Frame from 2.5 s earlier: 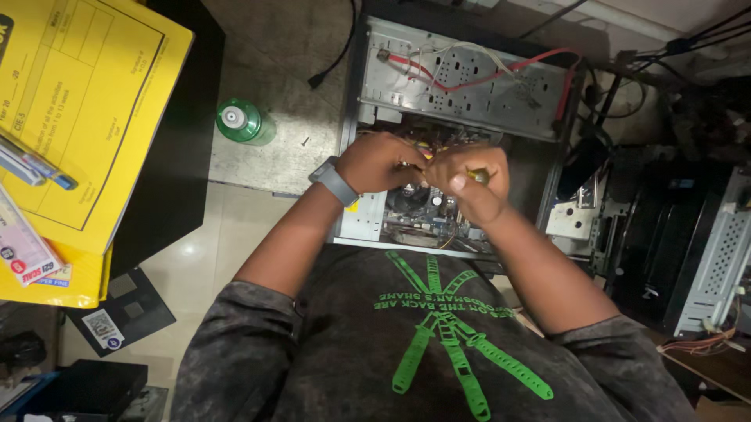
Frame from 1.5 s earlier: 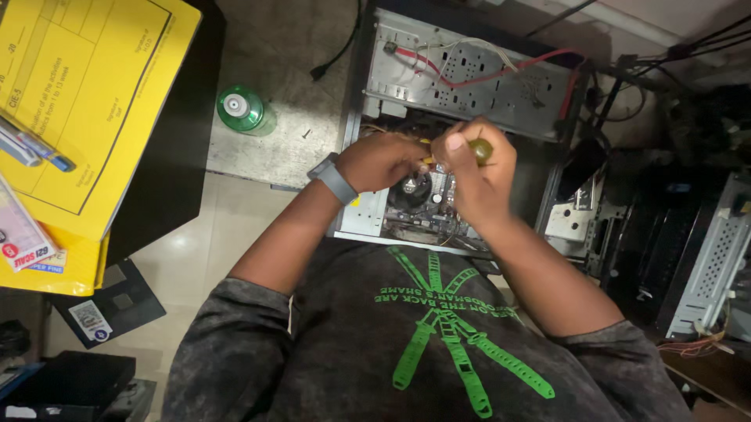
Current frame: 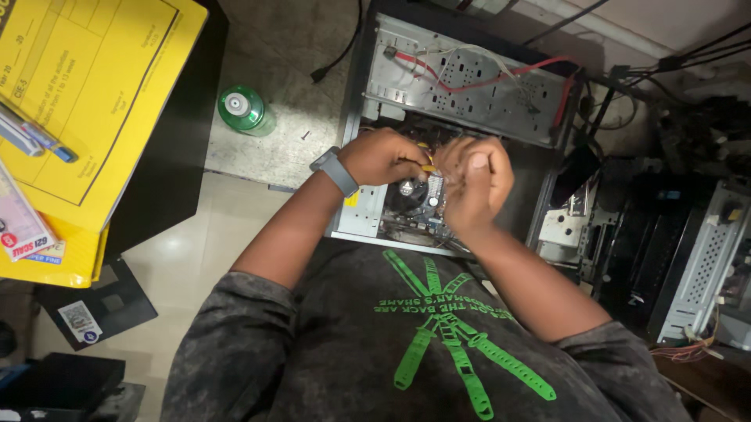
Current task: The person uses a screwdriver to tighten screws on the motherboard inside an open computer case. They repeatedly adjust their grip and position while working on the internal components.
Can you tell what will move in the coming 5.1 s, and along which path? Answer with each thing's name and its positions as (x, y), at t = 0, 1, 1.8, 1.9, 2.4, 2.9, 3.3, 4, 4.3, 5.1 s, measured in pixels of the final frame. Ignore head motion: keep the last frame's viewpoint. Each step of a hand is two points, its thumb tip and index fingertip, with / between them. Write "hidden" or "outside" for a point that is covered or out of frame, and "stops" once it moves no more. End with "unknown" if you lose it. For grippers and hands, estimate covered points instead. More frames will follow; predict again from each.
yellow-handled screwdriver: (455, 171) (448, 161) (448, 153) (451, 151) (457, 174) (453, 175) (447, 177) (443, 144) (447, 153) (450, 155)
left hand: (419, 176)/(426, 173) (421, 174)/(423, 169) (411, 163)/(424, 164) (415, 165)/(430, 155) (425, 172)/(435, 169) (424, 172)/(435, 168) (420, 177)/(428, 168) (420, 159)/(427, 149) (427, 167)/(428, 154) (424, 163)/(430, 164)
right hand: (480, 154)/(466, 168) (458, 151)/(464, 170) (456, 153)/(470, 171) (482, 116)/(478, 153) (483, 169)/(474, 173) (476, 172)/(471, 184) (457, 171)/(461, 199) (454, 127)/(452, 135) (469, 133)/(470, 162) (491, 140)/(482, 139)

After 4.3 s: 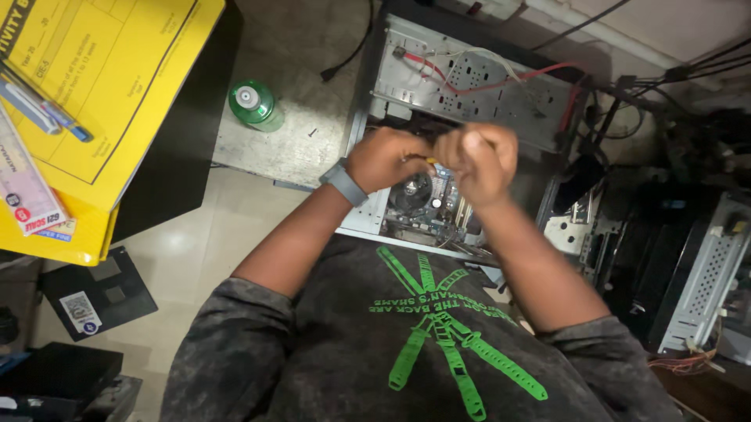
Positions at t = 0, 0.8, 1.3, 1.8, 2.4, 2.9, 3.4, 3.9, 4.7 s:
yellow-handled screwdriver: (451, 157) (454, 159) (449, 173) (454, 161) (453, 174) (450, 172) (448, 160) (453, 174) (454, 170)
right hand: (474, 138)/(474, 167) (496, 146)/(487, 144) (493, 177)/(466, 183) (502, 156)/(484, 152) (478, 182)/(465, 174) (479, 178)/(462, 183) (479, 145)/(466, 169) (497, 169)/(479, 171) (481, 170)/(470, 168)

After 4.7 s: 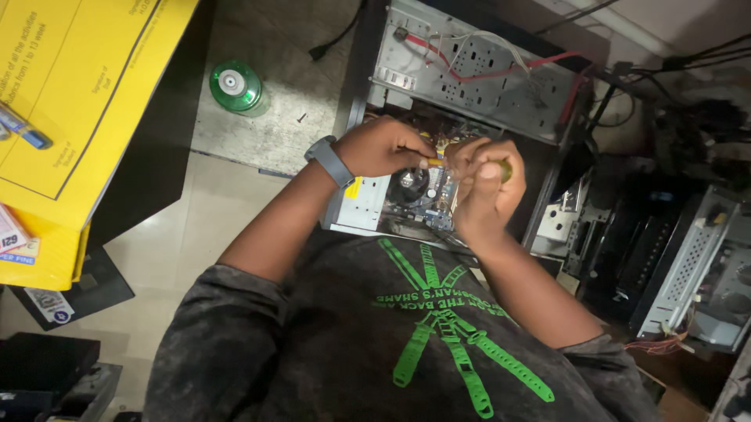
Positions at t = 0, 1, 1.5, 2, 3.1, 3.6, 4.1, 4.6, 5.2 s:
yellow-handled screwdriver: (458, 165) (456, 174) (460, 155) (460, 163) (459, 161) (467, 158) (482, 151) (476, 149) (470, 148)
left hand: (424, 166)/(435, 157) (422, 172)/(432, 164) (427, 159)/(433, 149) (424, 165)/(431, 157) (426, 162)/(432, 154) (424, 134)/(434, 128) (399, 127)/(417, 104) (398, 127)/(417, 111) (399, 127)/(416, 112)
right hand: (492, 170)/(477, 166) (486, 191)/(472, 176) (483, 145)/(479, 147) (483, 172)/(476, 161) (476, 157)/(474, 158) (498, 160)/(494, 153) (543, 172)/(521, 167) (542, 172)/(519, 165) (525, 165)/(507, 161)

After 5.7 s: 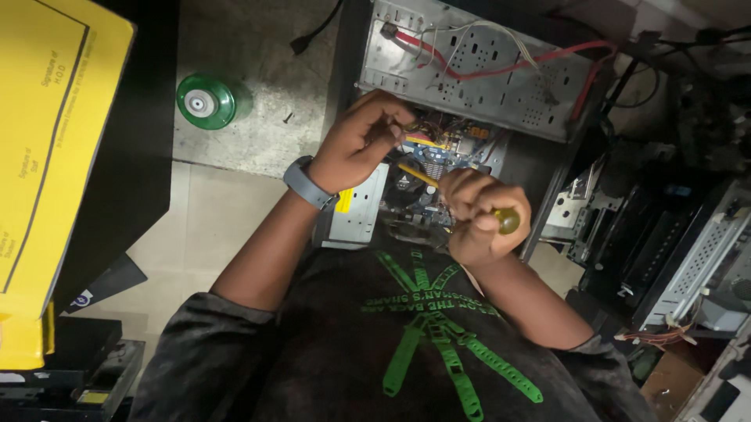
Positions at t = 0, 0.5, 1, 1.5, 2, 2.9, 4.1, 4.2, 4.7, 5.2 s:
yellow-handled screwdriver: (448, 189) (424, 197) (422, 217) (431, 211) (463, 160) (459, 166) (458, 182) (455, 185) stops
left hand: (391, 135)/(408, 122) (397, 133)/(411, 121) (402, 201)/(413, 178) (401, 186)/(415, 177) (414, 164)/(423, 156) (412, 165)/(417, 162) (406, 175)/(419, 166) (408, 179)/(417, 167) (411, 177)/(420, 167) (412, 178)/(424, 166)
right hand: (487, 227)/(478, 213) (439, 244)/(440, 228) (414, 265)/(420, 245) (430, 248)/(430, 237) (501, 156)/(491, 155) (495, 169)/(485, 166) (491, 207)/(489, 195) (487, 208)/(486, 196) (483, 215)/(482, 199) (469, 201)/(477, 210)

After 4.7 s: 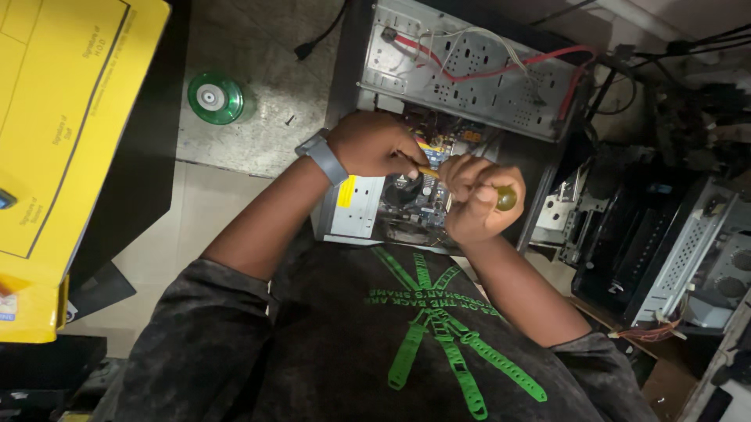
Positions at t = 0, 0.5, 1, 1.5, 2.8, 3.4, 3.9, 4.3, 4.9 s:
yellow-handled screwdriver: (454, 181) (452, 177) (444, 163) (444, 166) (440, 190) (449, 187) (448, 183) (448, 189) (444, 194)
right hand: (486, 195)/(483, 186) (472, 183)/(479, 197) (439, 159)/(452, 167) (444, 181)/(475, 183) (449, 216)/(466, 212) (483, 197)/(465, 195) (474, 197)/(476, 209) (477, 201)/(490, 218) (465, 237)/(497, 217)

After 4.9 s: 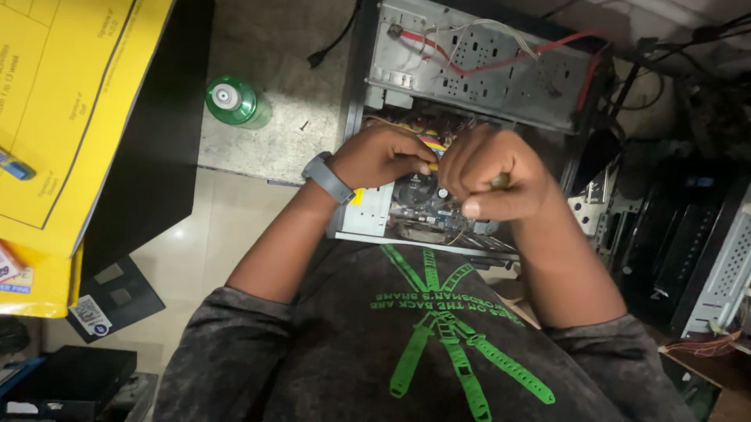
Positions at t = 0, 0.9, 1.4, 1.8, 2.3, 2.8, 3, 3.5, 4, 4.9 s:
yellow-handled screwdriver: (455, 171) (454, 160) (453, 161) (454, 141) (455, 152) (454, 154) (452, 153) (451, 158) (448, 146) (447, 156)
left hand: (425, 171)/(433, 160) (427, 168)/(436, 156) (427, 172)/(430, 155) (429, 151)/(435, 137) (429, 169)/(431, 154) (430, 172)/(431, 152) (429, 171)/(431, 154) (428, 172)/(432, 155) (427, 161)/(433, 147) (424, 173)/(428, 154)
right hand: (473, 201)/(508, 185) (482, 162)/(497, 177) (471, 167)/(476, 184) (486, 119)/(466, 127) (482, 159)/(493, 173) (471, 155)/(468, 167) (485, 168)/(496, 174) (460, 165)/(455, 170) (489, 144)/(469, 147) (476, 170)/(469, 179)

